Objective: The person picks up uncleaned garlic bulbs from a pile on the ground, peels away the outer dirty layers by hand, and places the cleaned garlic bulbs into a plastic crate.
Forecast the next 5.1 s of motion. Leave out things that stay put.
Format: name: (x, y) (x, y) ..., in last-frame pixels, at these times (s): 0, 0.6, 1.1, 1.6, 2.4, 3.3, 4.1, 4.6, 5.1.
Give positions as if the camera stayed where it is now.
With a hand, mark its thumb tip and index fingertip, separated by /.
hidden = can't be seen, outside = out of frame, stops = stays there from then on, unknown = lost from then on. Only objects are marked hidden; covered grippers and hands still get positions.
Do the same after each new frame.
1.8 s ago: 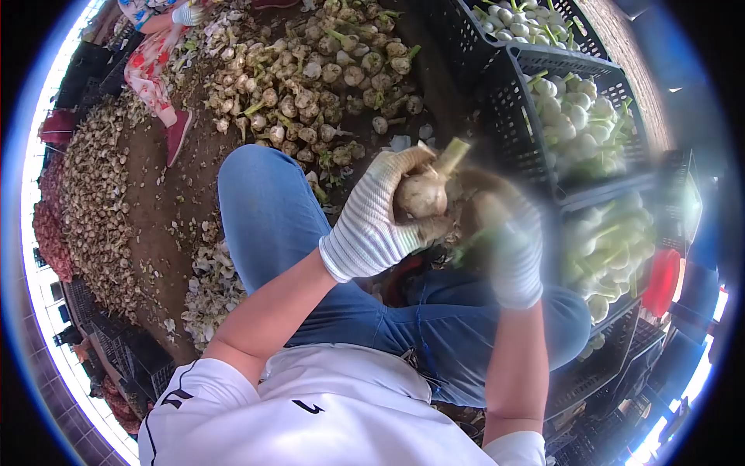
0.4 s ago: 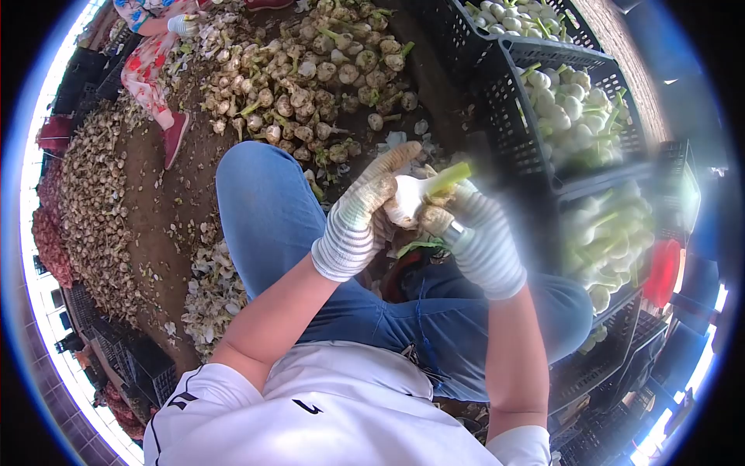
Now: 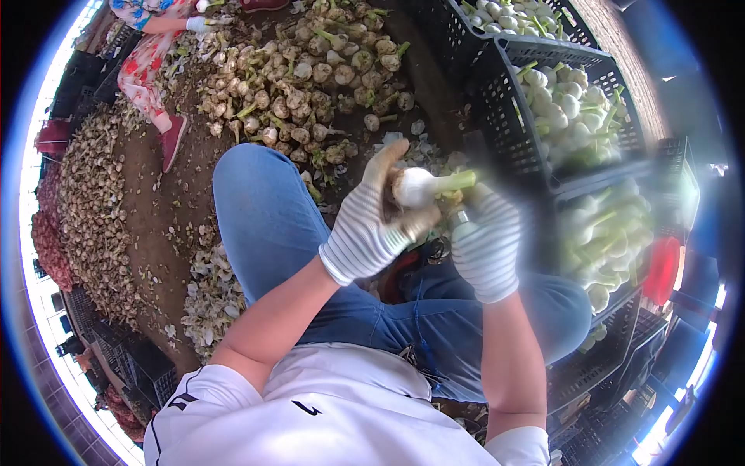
garlic bulb with short green stalk: (416, 188) (398, 181) (351, 178) (342, 150) (394, 166) (389, 152) hidden hidden hidden
left hand: (420, 202)/(406, 153) (420, 204)/(406, 156) (321, 157)/(377, 133) (313, 141)/(348, 126) (354, 154)/(383, 153) (372, 137)/(380, 143) (361, 156)/(355, 145) (324, 139)/(323, 130) (427, 167)/(436, 135)
right hand: (447, 201)/(441, 189) (448, 209)/(443, 192) (450, 216)/(448, 202) (457, 197)/(476, 163) (505, 201)/(482, 181) (449, 215)/(446, 218) (426, 238)/(443, 228) (429, 210)/(433, 164) (461, 172)/(471, 144)

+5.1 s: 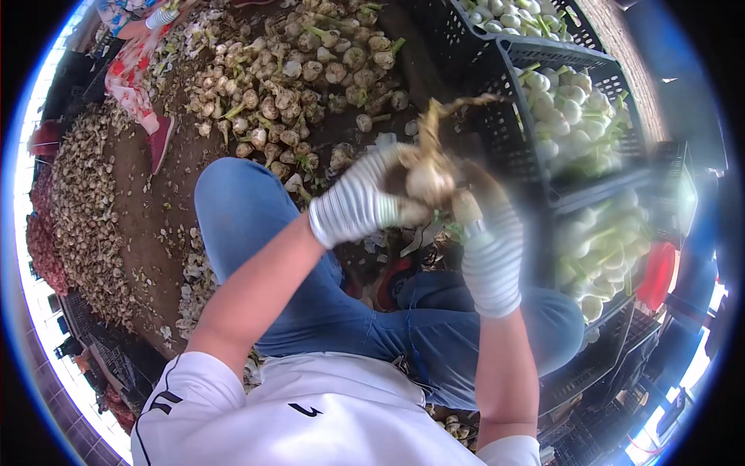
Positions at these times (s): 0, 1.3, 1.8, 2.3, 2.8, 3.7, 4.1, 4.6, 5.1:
garlic bulb with long thin stalk: (430, 181) (401, 252) (389, 245) (387, 240) (393, 242) (370, 261) (375, 259) (370, 236) (399, 265)
left hand: (422, 190)/(432, 151) (405, 279)/(412, 222) (375, 230)/(413, 210) (365, 209)/(407, 198) (402, 276)/(403, 208) (349, 275)/(397, 217) (376, 270)/(384, 205) (358, 244)/(378, 189) (413, 290)/(408, 233)
right hand: (458, 198)/(469, 163) (428, 243)/(414, 234) (439, 244)/(432, 232) (416, 245)/(410, 227) (434, 241)/(427, 220) (501, 206)/(507, 182) (404, 260)/(408, 217) (489, 216)/(487, 209) (413, 253)/(400, 242)

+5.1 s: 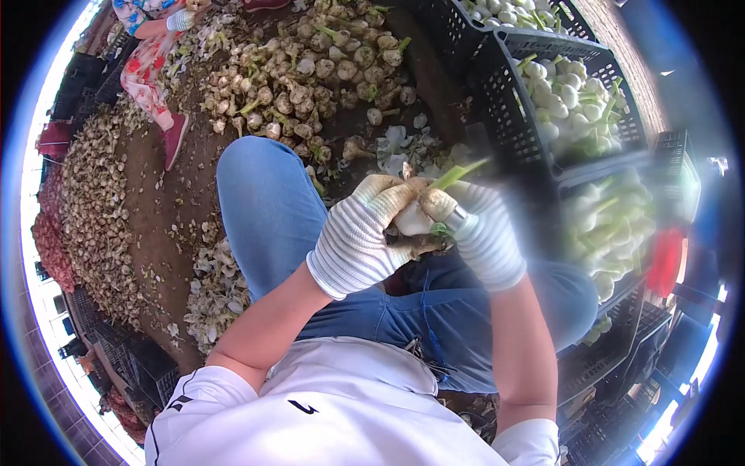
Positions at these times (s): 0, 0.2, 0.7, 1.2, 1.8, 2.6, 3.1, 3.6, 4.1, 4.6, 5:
garlic bulb with long thin stalk: (414, 216) (407, 210) (411, 213) (391, 206) (405, 187) (401, 193) (402, 212) (406, 190) (413, 195) (396, 191) (387, 171)
left hand: (429, 246)/(422, 183) (424, 244)/(417, 180) (424, 244)/(423, 184) (371, 173)/(417, 168) (413, 202)/(407, 160) (402, 188)/(393, 166) (403, 200)/(419, 179) (410, 189)/(396, 155) (386, 192)/(388, 153) (371, 207)/(359, 144) (364, 170)/(361, 146)
right hand: (428, 197)/(415, 196) (433, 195)/(420, 193) (437, 197)/(425, 200) (435, 204)/(429, 193) (442, 200)/(434, 184) (435, 203)/(429, 186) (466, 193)/(460, 175) (428, 198)/(435, 174) (466, 176)/(461, 166) (474, 180)/(495, 142) (423, 231)/(430, 213)

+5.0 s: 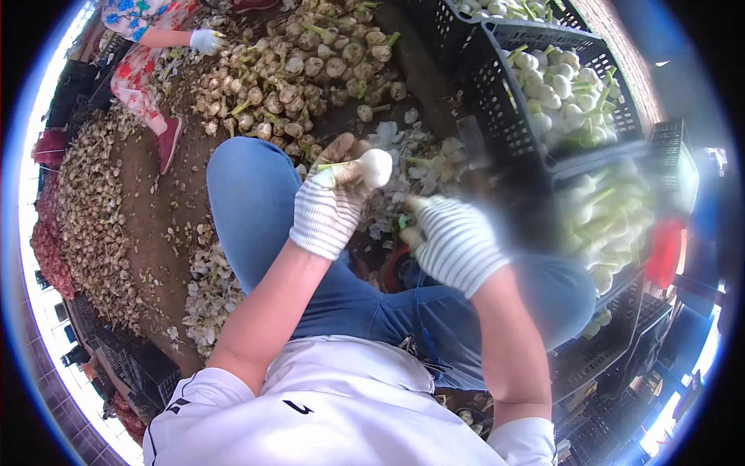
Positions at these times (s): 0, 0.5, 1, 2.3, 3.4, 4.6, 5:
garlic bulb with long thin stalk: (374, 168) (436, 93) hidden hidden hidden hidden hidden
garlic bulb with thick green stalk: hidden hidden hidden (419, 175) (410, 190) (402, 195) (399, 203)
left hand: (350, 167)/(346, 143) (443, 86)/(435, 75) (334, 156)/(315, 145) (426, 221)/(416, 138) (419, 223)/(403, 155) (384, 194)/(410, 157) (403, 215)/(411, 166)
right hand: (411, 228)/(418, 209) (405, 236)/(410, 215) (398, 244)/(398, 210) (439, 188)/(434, 139) (446, 174)/(427, 167) (435, 199)/(428, 183) (441, 200)/(430, 184)

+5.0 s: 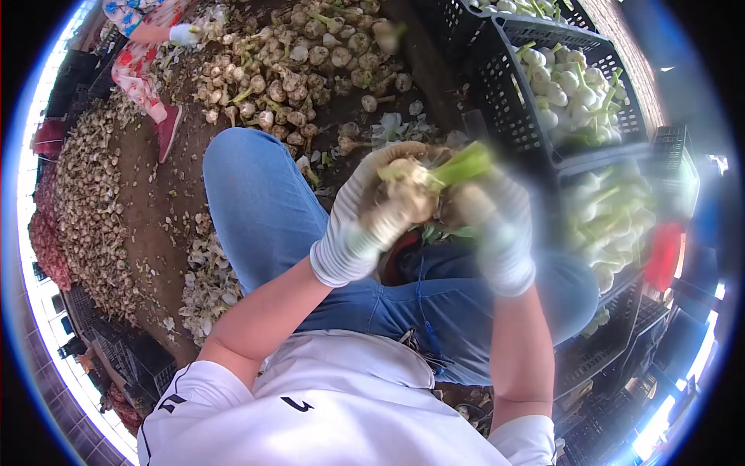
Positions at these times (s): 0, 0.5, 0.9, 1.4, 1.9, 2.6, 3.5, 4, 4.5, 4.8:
garlic bulb with thick green stalk: (411, 190) (416, 199) (417, 201) (416, 201) (410, 199) (402, 188) (398, 181) (402, 196) (395, 190) (394, 191)
left hand: (416, 202)/(423, 154) (431, 236)/(415, 162) (434, 235)/(418, 164) (433, 236)/(418, 163) (427, 230)/(406, 160) (416, 211)/(408, 148) (373, 148)/(412, 166) (417, 222)/(424, 162) (411, 213)/(412, 158) (412, 234)/(408, 154)
right hand: (455, 189)/(443, 172) (463, 185)/(439, 176) (456, 188)/(437, 175) (454, 182)/(436, 177) (454, 183)/(434, 175) (441, 194)/(432, 176) (437, 193)/(433, 175) (449, 181)/(450, 162) (460, 173)/(462, 155) (418, 207)/(414, 176)

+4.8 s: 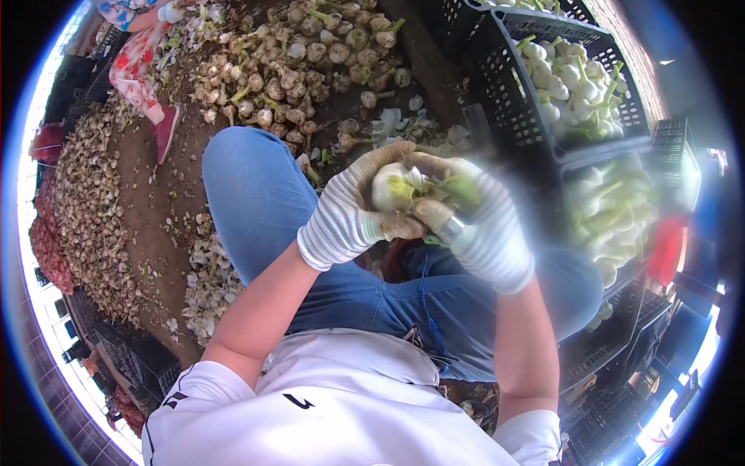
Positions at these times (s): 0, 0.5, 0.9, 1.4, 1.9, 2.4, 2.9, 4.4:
garlic bulb with thick green stalk: (396, 189) (407, 190) (411, 219) (396, 174) (402, 184) (401, 201) (398, 216) (386, 190)
left hand: (416, 233)/(409, 150) (430, 231)/(416, 152) (413, 253)/(430, 157) (397, 194)/(383, 142) (398, 199)/(391, 155) (399, 218)/(400, 174) (403, 236)/(401, 184) (384, 203)/(384, 133)
right hand: (421, 205)/(417, 173) (440, 188)/(440, 172) (447, 184)/(450, 160) (429, 188)/(433, 170) (431, 197)/(438, 178) (443, 196)/(422, 181) (432, 203)/(415, 218) (423, 198)/(420, 163)

